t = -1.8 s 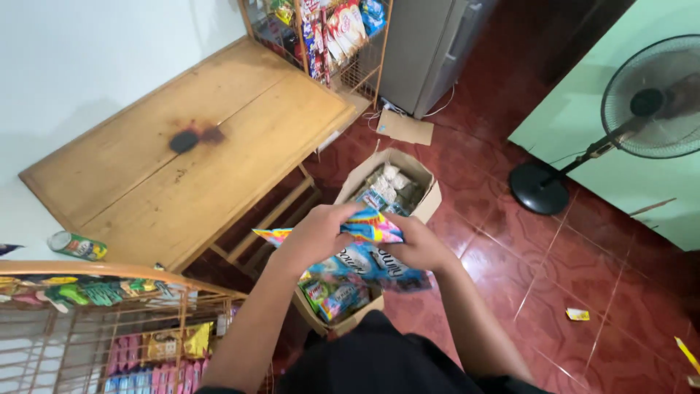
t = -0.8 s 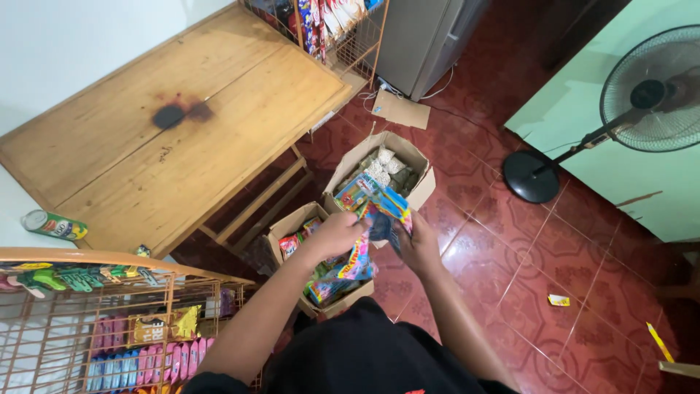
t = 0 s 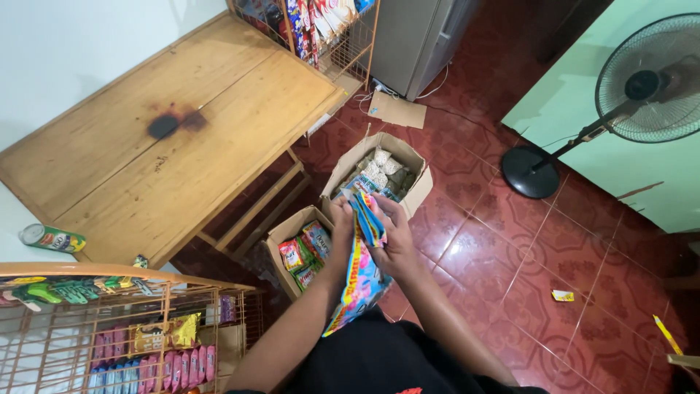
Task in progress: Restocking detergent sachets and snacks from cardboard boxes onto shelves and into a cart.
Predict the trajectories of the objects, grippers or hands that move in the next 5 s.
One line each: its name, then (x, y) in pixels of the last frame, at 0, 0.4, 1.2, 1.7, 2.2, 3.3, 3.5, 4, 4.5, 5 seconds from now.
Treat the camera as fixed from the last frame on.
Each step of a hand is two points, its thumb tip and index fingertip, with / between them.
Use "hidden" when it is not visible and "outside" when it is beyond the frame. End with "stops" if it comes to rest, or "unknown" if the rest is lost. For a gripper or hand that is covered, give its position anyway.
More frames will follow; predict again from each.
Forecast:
blue Downy sachet strip: (361, 252) (343, 245) (356, 244) (363, 230) (364, 226) (359, 225) (358, 216) (344, 226) (349, 229) (352, 239)
left hand: (339, 207)/(356, 200) (307, 199)/(360, 179) (306, 192)/(341, 189) (332, 230)/(332, 212) (329, 242)/(329, 213) (295, 227)/(311, 232) (315, 244)/(346, 260) (299, 221)/(334, 207) (280, 226)/(316, 213) (329, 249)/(297, 225)
right hand: (368, 232)/(374, 202) (342, 261)/(337, 209) (391, 242)/(410, 180) (398, 230)/(399, 208) (409, 214)/(408, 196) (375, 216)/(379, 205) (372, 211)/(378, 202) (372, 235)/(378, 226) (377, 238)/(387, 223) (380, 241)/(402, 198)

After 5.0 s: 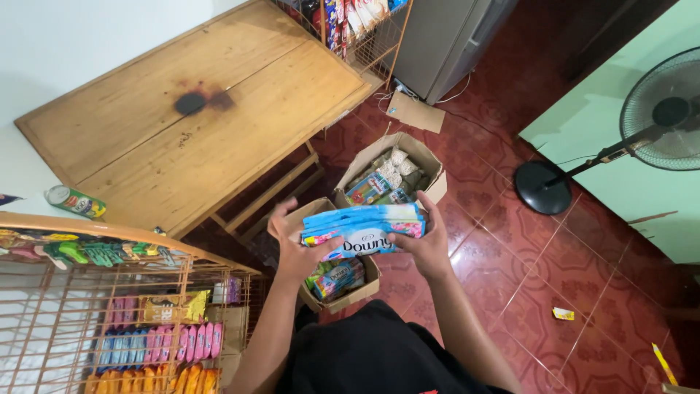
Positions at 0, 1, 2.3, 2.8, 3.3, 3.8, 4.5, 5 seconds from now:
blue Downy sachet strip: (363, 230) (342, 260) (340, 279) (334, 275) (316, 248) (303, 262) stops
red and white sachet pack: (298, 235) (298, 235) (303, 218) (305, 238) (327, 273) (321, 261) (317, 256) (279, 277)
left hand: (339, 237)/(309, 211) (331, 228)/(322, 221) (320, 222)/(304, 214) (317, 233)/(303, 234) (339, 264)/(329, 259) (334, 250)/(320, 248) (324, 256)/(326, 255) (324, 264)/(321, 259)
right hand: (390, 234)/(416, 193) (371, 247)/(364, 237) (346, 241)/(355, 241) (339, 241)/(348, 240) (334, 235)/(335, 235) (332, 245)/(328, 248) (327, 255)/(324, 257) (329, 259)/(326, 259)

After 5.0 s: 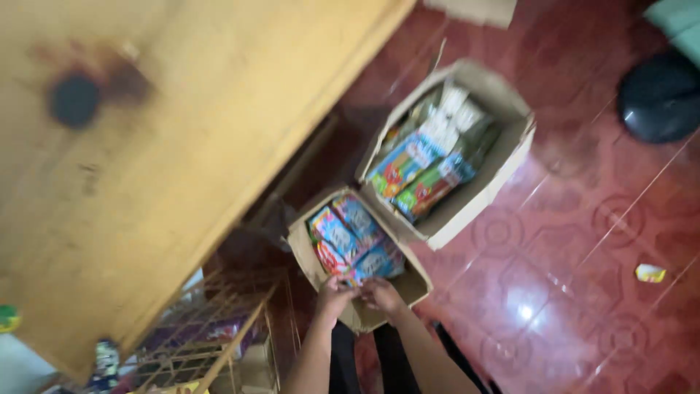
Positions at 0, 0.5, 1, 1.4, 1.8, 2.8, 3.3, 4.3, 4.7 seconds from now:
left hand: (358, 289)/(353, 279) (313, 323)/(322, 334) outside outside outside outside outside outside outside
right hand: (365, 285)/(361, 283) (334, 356)/(325, 355) outside outside outside outside outside outside outside

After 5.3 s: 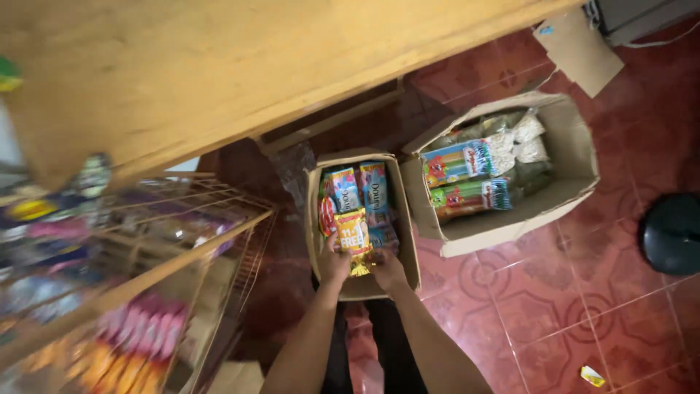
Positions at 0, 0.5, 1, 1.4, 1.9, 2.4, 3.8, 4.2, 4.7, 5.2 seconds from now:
yellow-gold sachet pack: (354, 241) (338, 209) outside stops
orange sachet strip: (133, 373) (133, 373) (133, 373) (133, 373) (133, 373) (133, 373) outside outside outside outside
left hand: (349, 249)/(335, 230) (333, 224)/(327, 210) (342, 313)/(343, 300) (298, 388)/(295, 369) outside outside outside outside outside outside
right hand: (366, 265)/(369, 253) (353, 237)/(356, 222) (363, 305)/(359, 299) outside/(356, 387) outside outside outside outside outside outside

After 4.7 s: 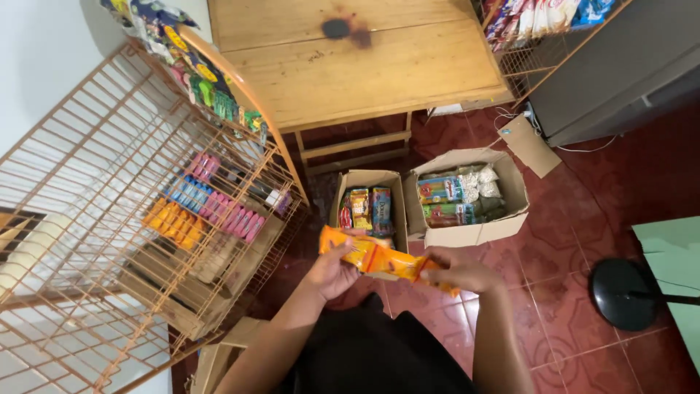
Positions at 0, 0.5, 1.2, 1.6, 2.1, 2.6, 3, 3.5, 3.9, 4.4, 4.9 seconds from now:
orange sachet strip: (383, 260) (382, 237) (434, 221) (418, 236) (406, 217) (415, 205) (401, 188) (379, 180) (391, 206) (392, 220) (388, 232)
left hand: (348, 240)/(363, 233) (398, 236)/(407, 221) (388, 244)/(389, 252) (413, 200)/(422, 223) (416, 183)/(433, 184) (434, 184)/(448, 178) (427, 145)/(439, 136) (373, 127)/(381, 121) (366, 171)/(373, 176) (362, 211)/(369, 233) (376, 203)/(391, 216)
right hand: (426, 277)/(419, 269) (425, 252)/(405, 275) (429, 231)/(426, 217) (420, 245)/(427, 221) (408, 258)/(404, 237) (383, 256)/(391, 231) (378, 255)/(379, 237) (412, 248)/(411, 241) (430, 231)/(430, 218) (404, 210)/(398, 211) (405, 222)/(399, 226)

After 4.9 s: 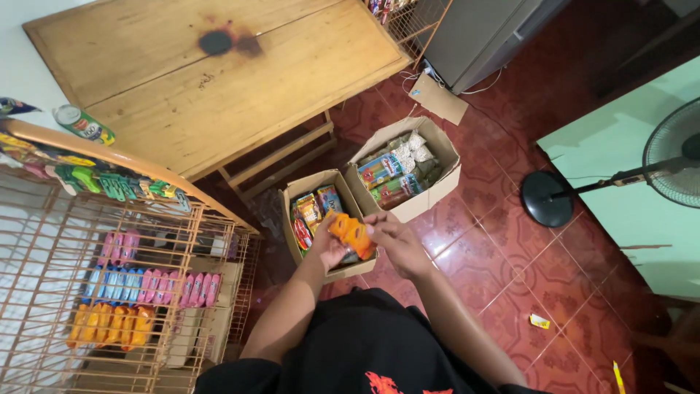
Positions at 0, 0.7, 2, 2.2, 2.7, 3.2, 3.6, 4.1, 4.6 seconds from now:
orange sachet strip: (350, 233) (333, 225) (337, 222) (344, 219) (336, 218) stops
left hand: (330, 213)/(348, 219) (297, 197)/(310, 195) (334, 203)/(331, 194) (340, 200)/(337, 192) (336, 224)/(335, 215) (326, 248)/(325, 245) (334, 261)/(338, 264) (176, 371)/(174, 363) (106, 386)/(94, 384)
right hand: (371, 231)/(367, 237) (370, 251)/(377, 247) (356, 264)/(360, 259) (359, 253)/(365, 254) (360, 258)/(360, 260) (380, 249)/(379, 252) (383, 252)/(375, 256) (288, 282)/(279, 290) (179, 350)/(174, 349)

